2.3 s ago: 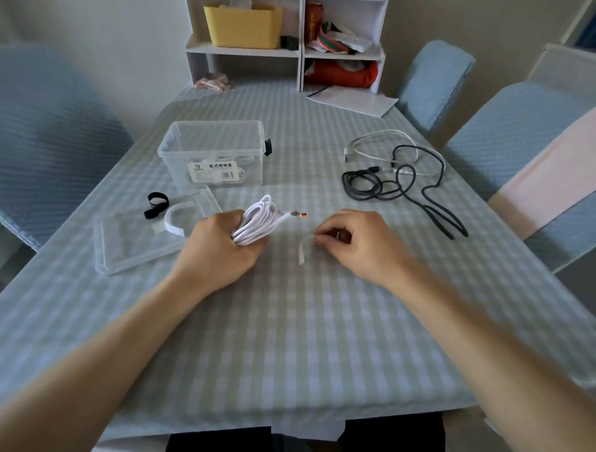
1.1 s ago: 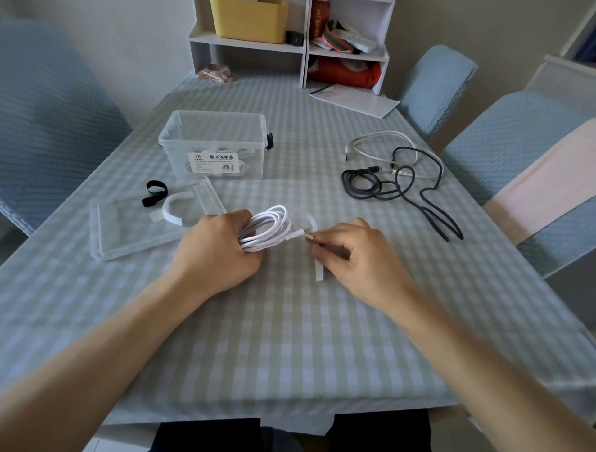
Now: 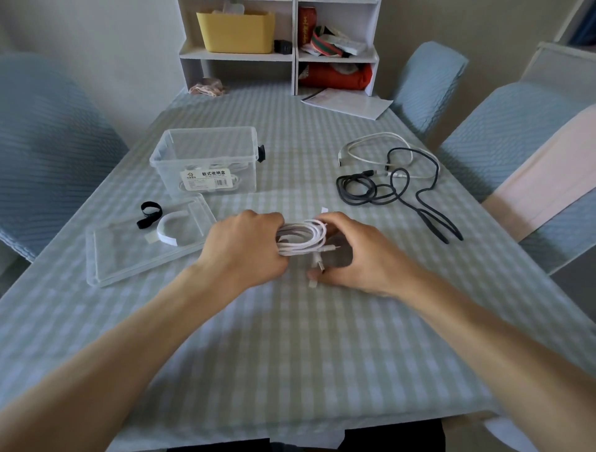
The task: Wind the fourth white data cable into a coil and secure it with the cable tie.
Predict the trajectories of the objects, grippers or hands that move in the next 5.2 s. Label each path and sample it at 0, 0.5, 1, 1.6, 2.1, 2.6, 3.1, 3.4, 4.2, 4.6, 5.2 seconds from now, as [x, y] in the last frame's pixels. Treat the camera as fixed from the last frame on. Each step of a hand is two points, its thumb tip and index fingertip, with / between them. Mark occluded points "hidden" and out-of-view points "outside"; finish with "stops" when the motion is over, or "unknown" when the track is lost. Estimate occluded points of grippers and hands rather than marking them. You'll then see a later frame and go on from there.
coiled white data cable: [296, 238] [325, 240] [330, 241] [322, 242] [303, 245] [299, 235] [277, 211] [301, 207] [334, 231] [326, 231] [318, 235]
white velcro cable tie: [319, 256] [326, 211] [326, 211] [326, 211] [314, 227] [327, 229] [340, 230] [331, 231] hidden hidden [322, 210]
left hand: [277, 244]/[274, 237] [310, 237]/[308, 220] [314, 232]/[303, 226] [316, 240]/[297, 231] [285, 245]/[282, 239] [285, 242]/[279, 241] [266, 226]/[258, 234] [296, 221]/[286, 231] [306, 225]/[303, 230] [323, 232]/[311, 212] [313, 242]/[320, 233]
right hand: [308, 279]/[309, 225] [322, 267]/[322, 216] [333, 238]/[328, 221] [359, 229]/[323, 227] [348, 226]/[315, 229] [334, 239]/[325, 239] [338, 216]/[336, 240] [337, 238]/[330, 247] [376, 219]/[369, 217] [338, 232]/[327, 226] [331, 236]/[322, 228]

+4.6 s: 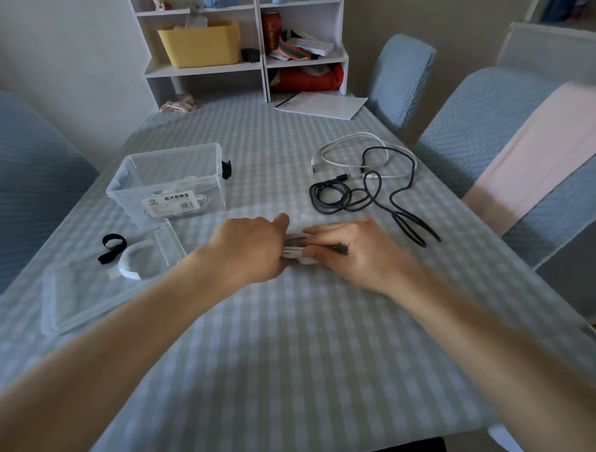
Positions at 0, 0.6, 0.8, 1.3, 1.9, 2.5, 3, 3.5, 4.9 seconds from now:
coiled white data cable: [294, 247] [284, 253] [289, 252] [285, 251] [287, 253] [289, 252] [291, 252] [295, 253] [289, 262]
white velcro cable tie: hidden [285, 226] [285, 226] [285, 230] [290, 239] [290, 236] [290, 239] [293, 241] [289, 247]
left hand: [292, 248]/[279, 227] [277, 262]/[287, 250] [280, 262]/[289, 253] [281, 262]/[294, 254] [280, 261]/[288, 249] [290, 244]/[291, 250] [291, 246]/[297, 248] [291, 248]/[297, 253] [289, 254]/[298, 256]
right hand: [304, 248]/[294, 242] [298, 253]/[288, 245] [300, 272]/[297, 240] [294, 258]/[295, 262] [286, 244]/[293, 242] [287, 237]/[288, 239] [287, 220]/[289, 227] [290, 223]/[290, 226] [294, 256]/[287, 253]

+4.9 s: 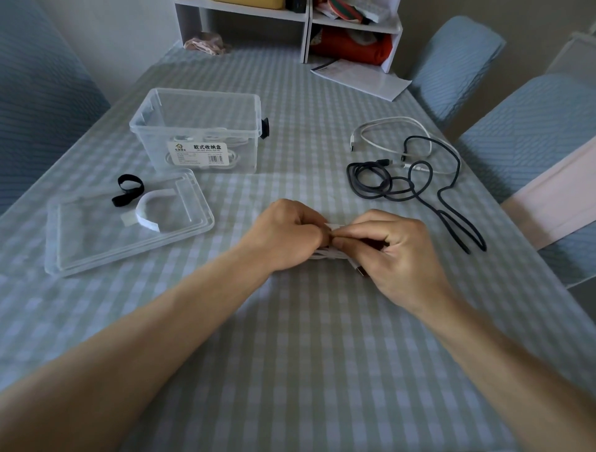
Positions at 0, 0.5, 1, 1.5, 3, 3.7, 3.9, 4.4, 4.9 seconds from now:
coiled white data cable: [328, 245] [325, 245] [325, 248] [341, 238] [334, 231] [278, 176] [281, 187] [290, 205] [289, 212]
white velcro cable tie: [331, 229] [333, 231] [332, 236] [342, 230] [337, 228] [281, 175] [284, 185] [290, 203] [290, 210]
left hand: [327, 237]/[337, 241] [324, 242]/[340, 247] [330, 232]/[339, 239] [336, 238]/[341, 239] [325, 218]/[327, 213] [247, 152]/[259, 152] [264, 170]/[274, 175] [306, 225]/[301, 192] [295, 231]/[298, 200]
right hand: [335, 240]/[329, 236] [332, 244]/[328, 239] [346, 262]/[326, 243] [352, 228]/[346, 210] [355, 228]/[346, 223] [311, 201]/[300, 182] [310, 195]/[300, 177] [309, 202]/[302, 201] [309, 204]/[305, 209]

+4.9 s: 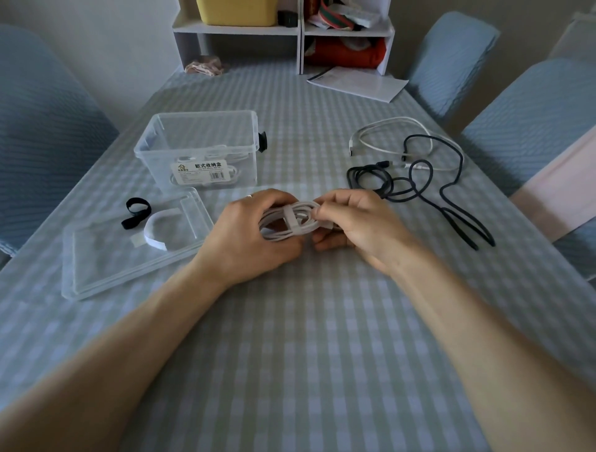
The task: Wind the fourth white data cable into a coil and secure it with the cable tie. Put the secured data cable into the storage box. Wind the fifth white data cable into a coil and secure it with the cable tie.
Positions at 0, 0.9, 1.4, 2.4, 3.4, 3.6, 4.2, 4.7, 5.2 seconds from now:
coiled white data cable: [291, 220] [288, 210] [292, 213] [295, 197] [208, 114] [214, 147] [209, 150] stops
white velcro cable tie: [291, 218] [289, 200] [291, 210] [298, 195] [207, 109] [214, 145] [209, 148] stops
white velcro cable tie: [150, 227] [150, 227] [150, 227] [150, 227] [150, 227] [150, 227] [150, 229] [154, 198] [318, 190]
left hand: [297, 238]/[299, 208] [307, 211]/[296, 194] [306, 229]/[300, 192] [274, 200]/[275, 189] [176, 113]/[183, 105] [177, 131]/[193, 129] [136, 210]/[159, 206] [143, 202]/[150, 204] [316, 179]/[327, 185]
right hand: [310, 211]/[306, 216] [312, 203]/[306, 207] [311, 206]/[305, 213] [320, 196]/[317, 196] [254, 127]/[250, 132] [263, 131]/[259, 134] [229, 191]/[226, 193] [256, 222]/[254, 223] [399, 227]/[396, 225]

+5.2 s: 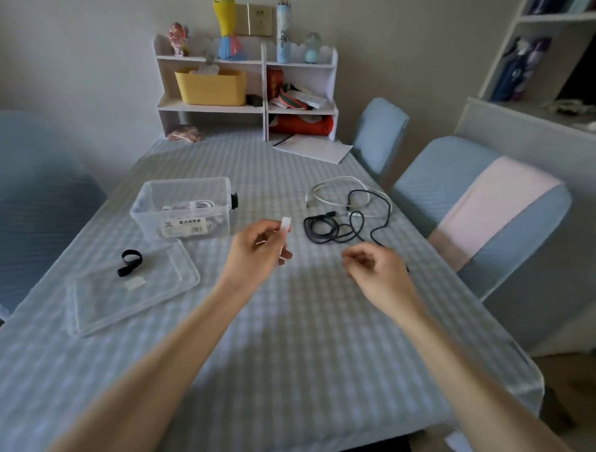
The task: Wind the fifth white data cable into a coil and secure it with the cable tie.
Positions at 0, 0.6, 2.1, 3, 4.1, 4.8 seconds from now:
white velcro cable tie: [283, 237] [289, 224] [250, 302] [215, 293] stops
off-white data cable: [341, 191] [349, 184] [357, 261] [278, 291] [279, 283] [302, 277]
tangled black cable: [352, 226] [352, 226] [366, 253] [365, 244] [374, 253] [374, 253]
left hand: [281, 229]/[289, 233] [284, 215]/[292, 213] [251, 279]/[255, 293] [230, 247]/[234, 249] [236, 226]/[239, 252] [275, 219]/[276, 237]
right hand: [344, 261]/[340, 259] [328, 206]/[325, 202] [319, 301]/[319, 312] [280, 233]/[277, 226] [300, 251]/[308, 263] [327, 253]/[329, 262]

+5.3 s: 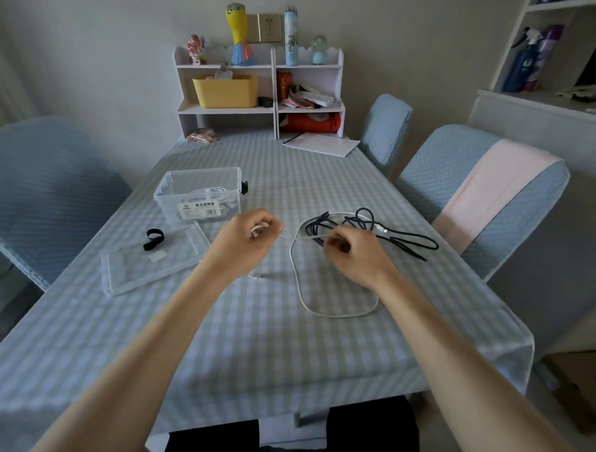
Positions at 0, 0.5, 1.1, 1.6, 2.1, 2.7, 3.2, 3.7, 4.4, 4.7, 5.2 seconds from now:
off-white data cable: [300, 261] [271, 226] [290, 236] [284, 246] [276, 253] [285, 239] [293, 248] [279, 220] [292, 229] [295, 234] [296, 232]
left hand: [279, 223]/[278, 237] [231, 199]/[235, 208] [275, 228]/[257, 246] [271, 251]/[252, 256] [267, 222]/[267, 222] [225, 204]/[226, 209] [277, 229]/[283, 243] [254, 203]/[269, 207] [267, 214]/[277, 222] [268, 215]/[279, 218] [261, 220]/[274, 214]
right hand: [327, 247]/[327, 251] [268, 233]/[275, 246] [307, 214]/[306, 223] [281, 225]/[270, 211] [272, 234]/[274, 224] [317, 239]/[308, 240] [283, 237]/[286, 236] [299, 238]/[304, 248] [284, 226]/[291, 201] [297, 217]/[303, 230] [303, 212]/[304, 221]

